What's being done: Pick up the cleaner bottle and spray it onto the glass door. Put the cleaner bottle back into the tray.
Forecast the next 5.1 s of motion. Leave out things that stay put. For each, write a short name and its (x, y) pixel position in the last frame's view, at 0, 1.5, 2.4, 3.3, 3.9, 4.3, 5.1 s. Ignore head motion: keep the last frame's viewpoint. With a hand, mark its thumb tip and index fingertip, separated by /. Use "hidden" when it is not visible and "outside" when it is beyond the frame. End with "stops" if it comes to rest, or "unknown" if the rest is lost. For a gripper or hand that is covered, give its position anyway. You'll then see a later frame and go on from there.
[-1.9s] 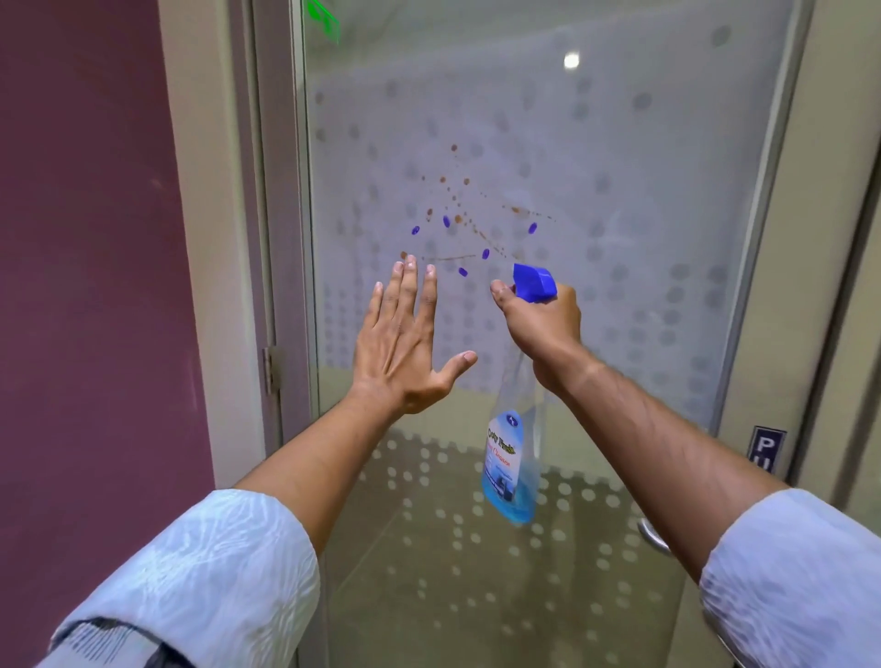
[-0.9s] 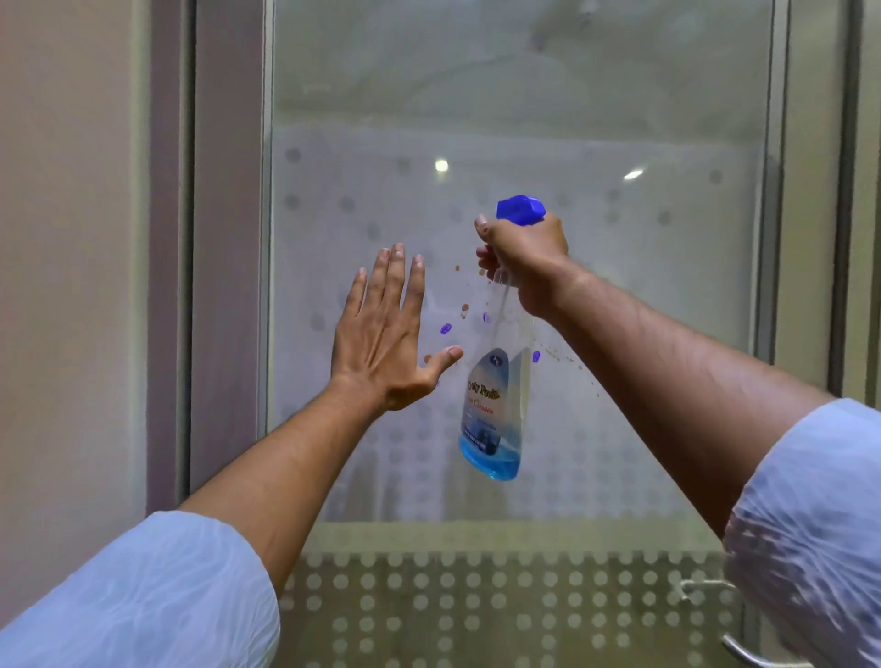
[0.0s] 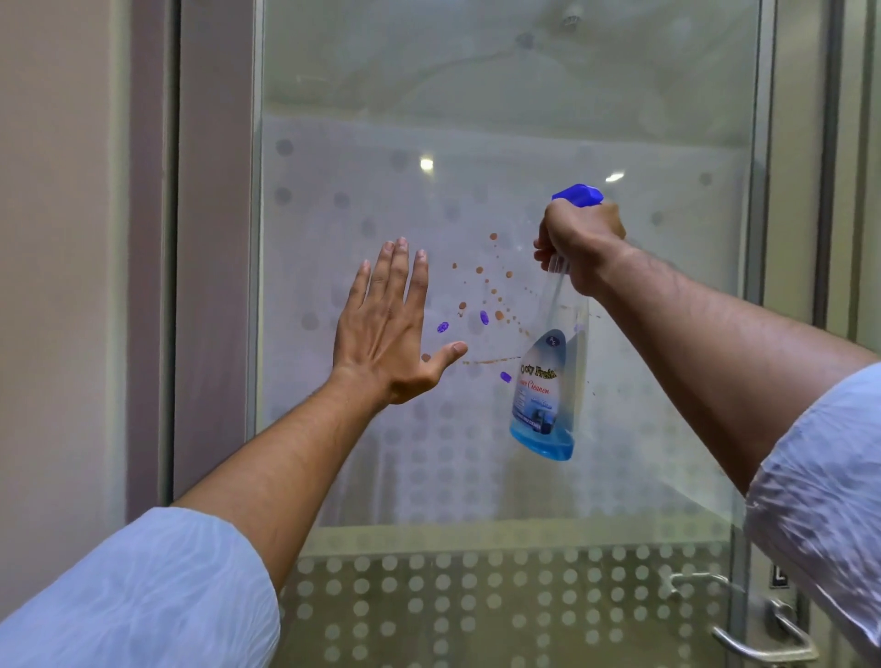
clear spray bottle with blue trigger head: (557, 340) outside hidden hidden hidden hidden hidden
left hand: (462, 336)/(415, 248) outside outside unknown
right hand: (557, 231)/(546, 232) outside outside unknown

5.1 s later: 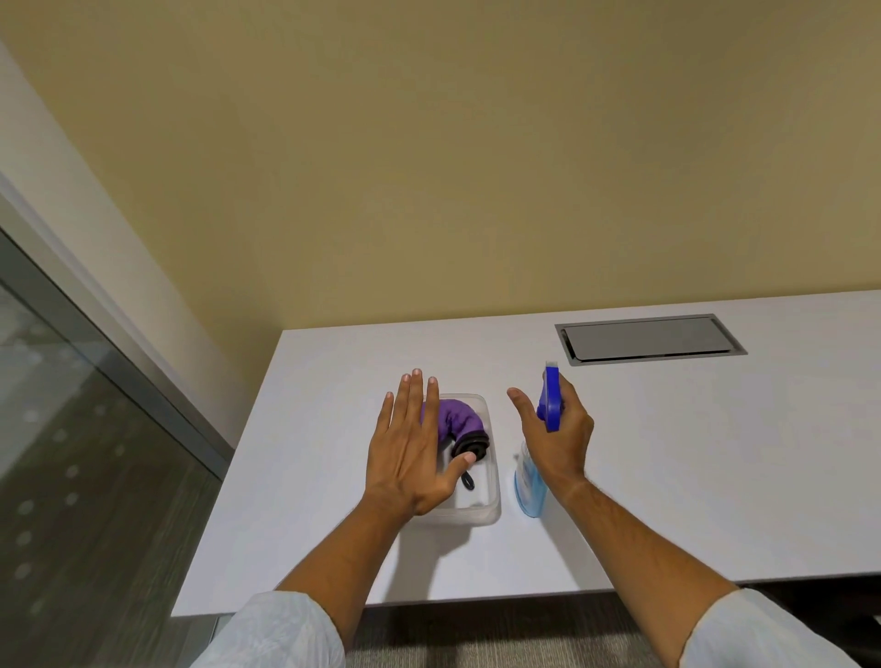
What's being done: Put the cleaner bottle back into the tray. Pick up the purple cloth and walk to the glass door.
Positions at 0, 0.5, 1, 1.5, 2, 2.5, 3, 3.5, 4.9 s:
purple cloth with black trim: (458, 421) (458, 421) (458, 421) (458, 421) (447, 423) (447, 425) (440, 414) (419, 388) outside
left hand: (473, 448)/(429, 378) (480, 454)/(429, 377) (452, 438)/(401, 363) (417, 427)/(396, 376) (424, 424)/(420, 396) (414, 414)/(415, 407) (408, 403)/(409, 395) (375, 381)/(377, 374) outside
right hand: (514, 393)/(543, 372) (515, 409)/(581, 354) (440, 383)/(495, 320) (436, 395)/(462, 364) (463, 420)/(472, 417) (464, 420)/(471, 416) (459, 405)/(464, 404) (450, 377)/(449, 375) outside

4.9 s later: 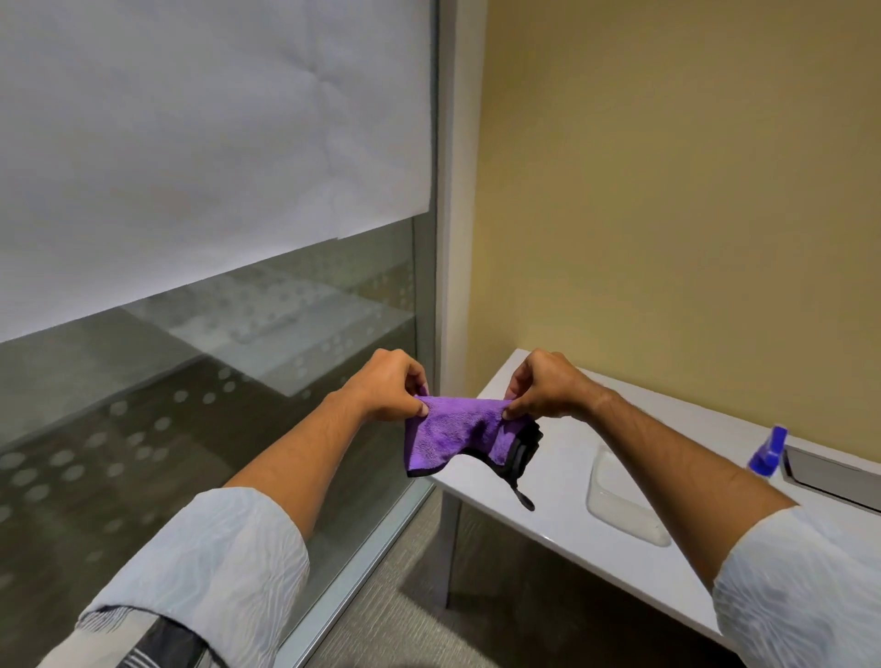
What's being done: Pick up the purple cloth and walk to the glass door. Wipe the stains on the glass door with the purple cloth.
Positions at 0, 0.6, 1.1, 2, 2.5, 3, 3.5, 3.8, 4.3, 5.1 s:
purple cloth with black trim: (467, 431) (329, 552) outside hidden hidden hidden hidden hidden hidden hidden
left hand: (422, 414)/(424, 404) (244, 573)/(245, 557) outside unknown
right hand: (511, 418)/(516, 408) (383, 523)/(385, 508) outside unknown

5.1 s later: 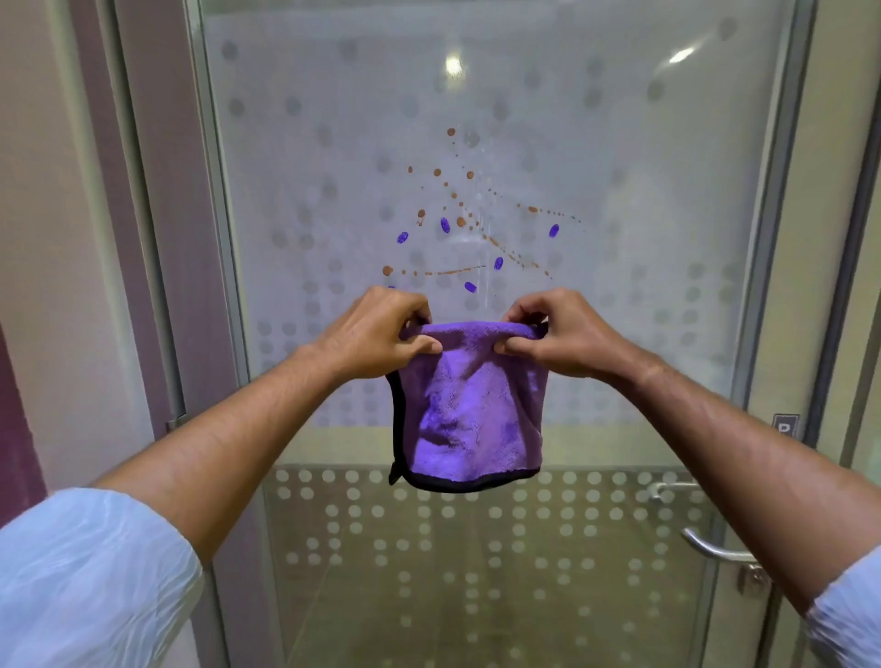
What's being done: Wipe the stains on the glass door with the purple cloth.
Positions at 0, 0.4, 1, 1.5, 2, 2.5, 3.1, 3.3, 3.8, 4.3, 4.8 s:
purple cloth with black trim: (467, 404) (455, 307) (468, 201) (469, 207) (466, 208) (471, 207) (490, 166) (478, 216) (456, 212) (441, 284) (437, 319)
left hand: (442, 342)/(422, 324) (419, 235)/(408, 217) (435, 132)/(421, 113) (432, 138)/(399, 74) (372, 158)/(336, 95) (355, 168)/(325, 107) (353, 170)/(325, 107) (351, 184)/(326, 121) (349, 198)/(325, 136) (341, 225)/(323, 166) (340, 237)/(320, 179)
right hand: (501, 343)/(505, 338) (497, 235)/(493, 229) (507, 130)/(499, 111) (491, 139)/(485, 132) (391, 192)/(452, 128) (419, 184)/(453, 132) (432, 133)/(449, 84) (429, 213)/(422, 163) (404, 216)/(402, 167) (400, 288)/(387, 245) (402, 323)/(385, 290)

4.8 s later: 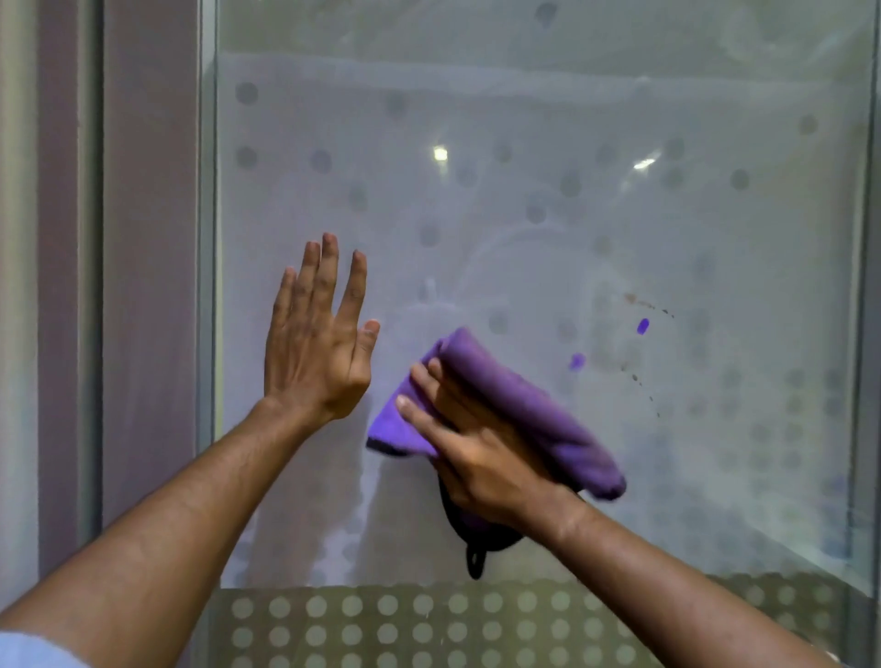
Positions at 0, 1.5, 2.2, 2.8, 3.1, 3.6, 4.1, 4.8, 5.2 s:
purple cloth with black trim: (496, 435) (659, 336) (668, 397) (658, 417) (691, 370) (550, 271) (495, 372) (507, 379) (509, 382)
left hand: (371, 322)/(352, 247) (438, 317)/(417, 234) (438, 315)/(419, 235) (433, 317)/(405, 236) (399, 312)/(361, 230) (377, 320)/(350, 238) (371, 300)/(347, 244) (431, 315)/(416, 301) (439, 308)/(422, 293)
right hand: (446, 438)/(424, 393) (610, 305)/(627, 244) (626, 388)/(620, 327) (618, 403)/(606, 341) (659, 326)/(678, 272) (493, 255)/(489, 188) (416, 367)/(426, 297) (503, 331)/(488, 275) (517, 300)/(550, 270)

